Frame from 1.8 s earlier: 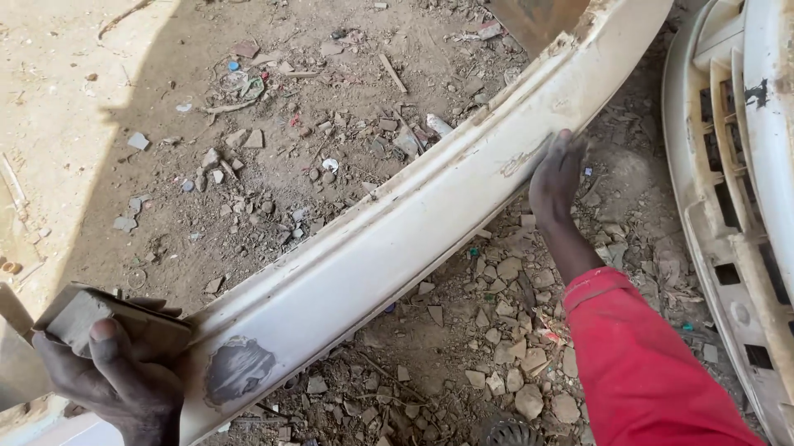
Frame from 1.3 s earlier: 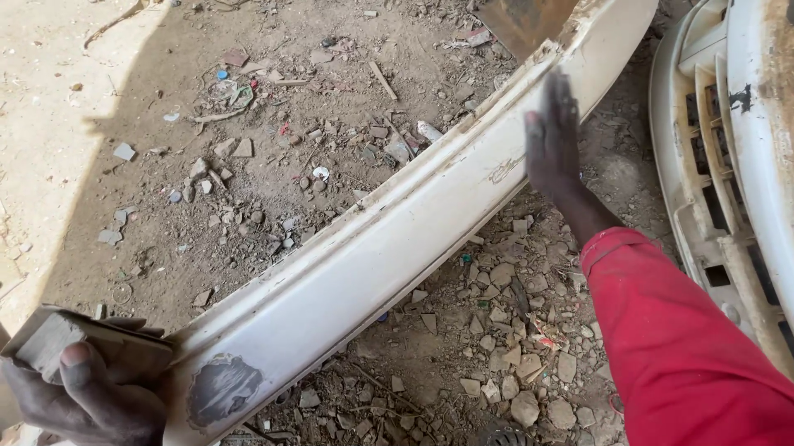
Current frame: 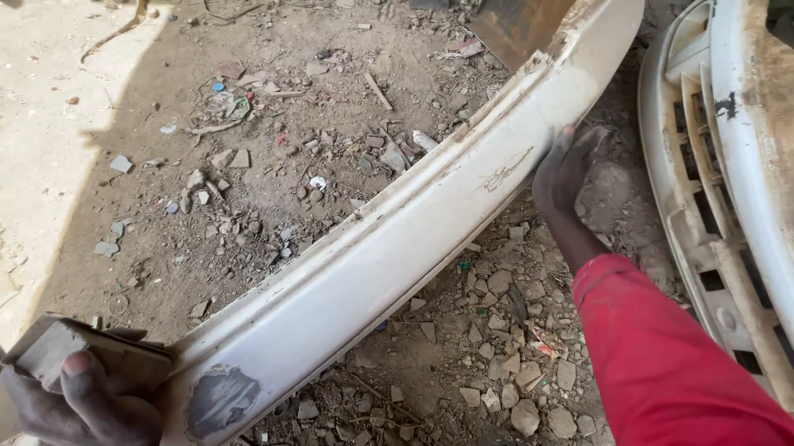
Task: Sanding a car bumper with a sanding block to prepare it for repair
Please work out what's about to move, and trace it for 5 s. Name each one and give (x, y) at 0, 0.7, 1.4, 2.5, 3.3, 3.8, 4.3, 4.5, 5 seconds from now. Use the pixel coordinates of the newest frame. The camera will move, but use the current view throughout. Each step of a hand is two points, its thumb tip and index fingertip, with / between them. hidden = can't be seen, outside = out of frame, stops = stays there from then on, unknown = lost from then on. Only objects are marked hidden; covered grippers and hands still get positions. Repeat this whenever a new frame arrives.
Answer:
red and grey sanding block: hidden (92, 354) (324, 370) (379, 372) (391, 378) (439, 324) (493, 309) (508, 344) (510, 335)
small worn sandpaper piece: hidden hidden hidden hidden hidden (308, 366) (258, 337) (258, 312) hidden
right hand: (558, 132)/(579, 146) (499, 213)/(526, 166) (420, 322)/(420, 298) (377, 381)/(387, 322) (384, 393)/(396, 322) (436, 332)/(443, 292) (504, 311)/(501, 317) (523, 340)/(511, 327) (521, 326)/(513, 309)

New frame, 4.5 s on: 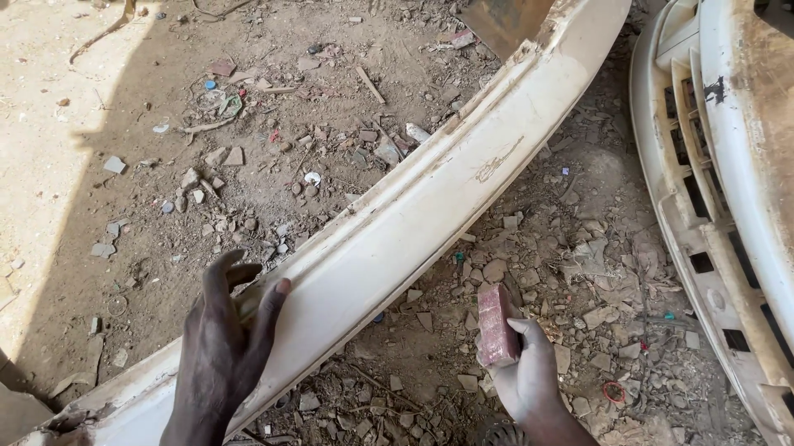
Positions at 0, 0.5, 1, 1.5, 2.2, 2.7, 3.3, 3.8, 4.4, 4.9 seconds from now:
red and grey sanding block: (498, 325) (498, 315) (501, 254) (487, 196) (478, 199) (464, 223) (469, 210) (474, 205) (513, 166) (515, 164)
left hand: (285, 288)/(245, 258) (253, 284)/(236, 329) (215, 323)/(204, 352) (215, 323)/(201, 361) (393, 203)/(351, 230) (379, 201)/(349, 238) (379, 202)/(347, 238) (388, 202)/(349, 234) stops
right hand: (511, 320)/(500, 308) (508, 305)/(500, 290) (501, 245)/(496, 244) (469, 196)/(512, 183) (461, 211)/(496, 192) (454, 231)/(482, 210) (462, 217)/(492, 198) (458, 216)/(487, 196) (492, 180)/(520, 164) (494, 178)/(523, 163)

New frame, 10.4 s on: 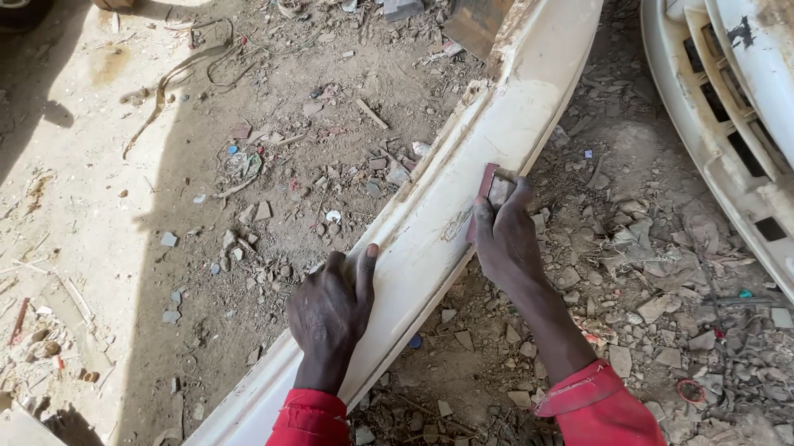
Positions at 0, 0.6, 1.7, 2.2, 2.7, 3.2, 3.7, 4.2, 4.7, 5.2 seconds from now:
red and grey sanding block: (498, 188) (482, 205) (471, 225) (463, 246) (462, 251) (457, 260) (458, 261) (454, 264) stops
right hand: (479, 204)/(505, 179) (475, 224)/(495, 198) (456, 246)/(485, 221) (451, 262)/(479, 235) (453, 266)/(478, 240) (446, 276)/(474, 249) (444, 279)/(474, 252) (443, 284)/(472, 256) (440, 286)/(470, 260) (436, 288)/(472, 258)

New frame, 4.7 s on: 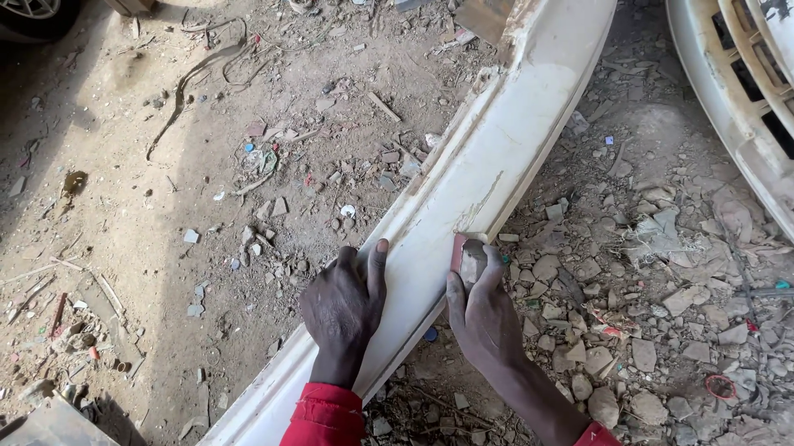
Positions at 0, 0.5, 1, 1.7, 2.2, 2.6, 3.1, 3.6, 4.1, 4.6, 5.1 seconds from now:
red and grey sanding block: (468, 259) (467, 260) (466, 258) (463, 286) (473, 232) (473, 235) (467, 233) (488, 201) (491, 185) (509, 332) (508, 334)
left hand: (382, 245)/(360, 275) (381, 246)/(359, 277) (384, 244)/(359, 278) (382, 243)/(365, 279) (388, 239)/(364, 274) (385, 240)/(362, 275) (383, 242)/(363, 271) (388, 240)/(363, 274) (382, 236)/(358, 272) (466, 277)/(466, 218) (475, 275)/(470, 224)
right hand: (451, 277)/(482, 250) (447, 279)/(483, 248) (451, 283)/(481, 248) (450, 304)/(472, 261) (440, 250)/(490, 214) (447, 256)/(490, 215) (455, 243)/(478, 210) (465, 223)/(498, 190) (479, 204)/(505, 175) (507, 329)/(516, 311) (506, 335)/(515, 319)

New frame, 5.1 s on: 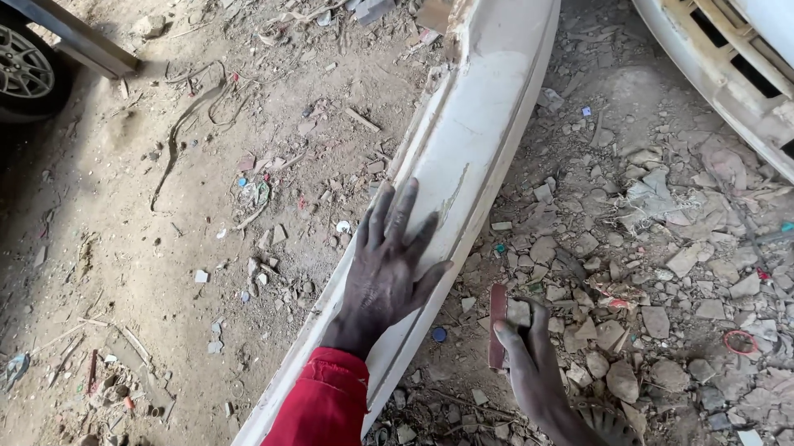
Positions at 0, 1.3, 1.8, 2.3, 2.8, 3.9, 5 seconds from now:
red and grey sanding block: (509, 323) (497, 333) (498, 334) (499, 331) (456, 219) (462, 211) (462, 195)
left hand: (456, 272)/(444, 222) (452, 277)/(447, 219) (454, 277)/(445, 216) (439, 256)/(423, 195) (401, 230)/(370, 246) (390, 220)/(370, 246) (382, 223)/(372, 248)
right hand: (505, 324)/(515, 307) (495, 334)/(505, 317) (495, 334)/(502, 320) (495, 330)/(501, 319) (437, 234)/(475, 201) (445, 233)/(480, 192) (443, 224)/(481, 182)

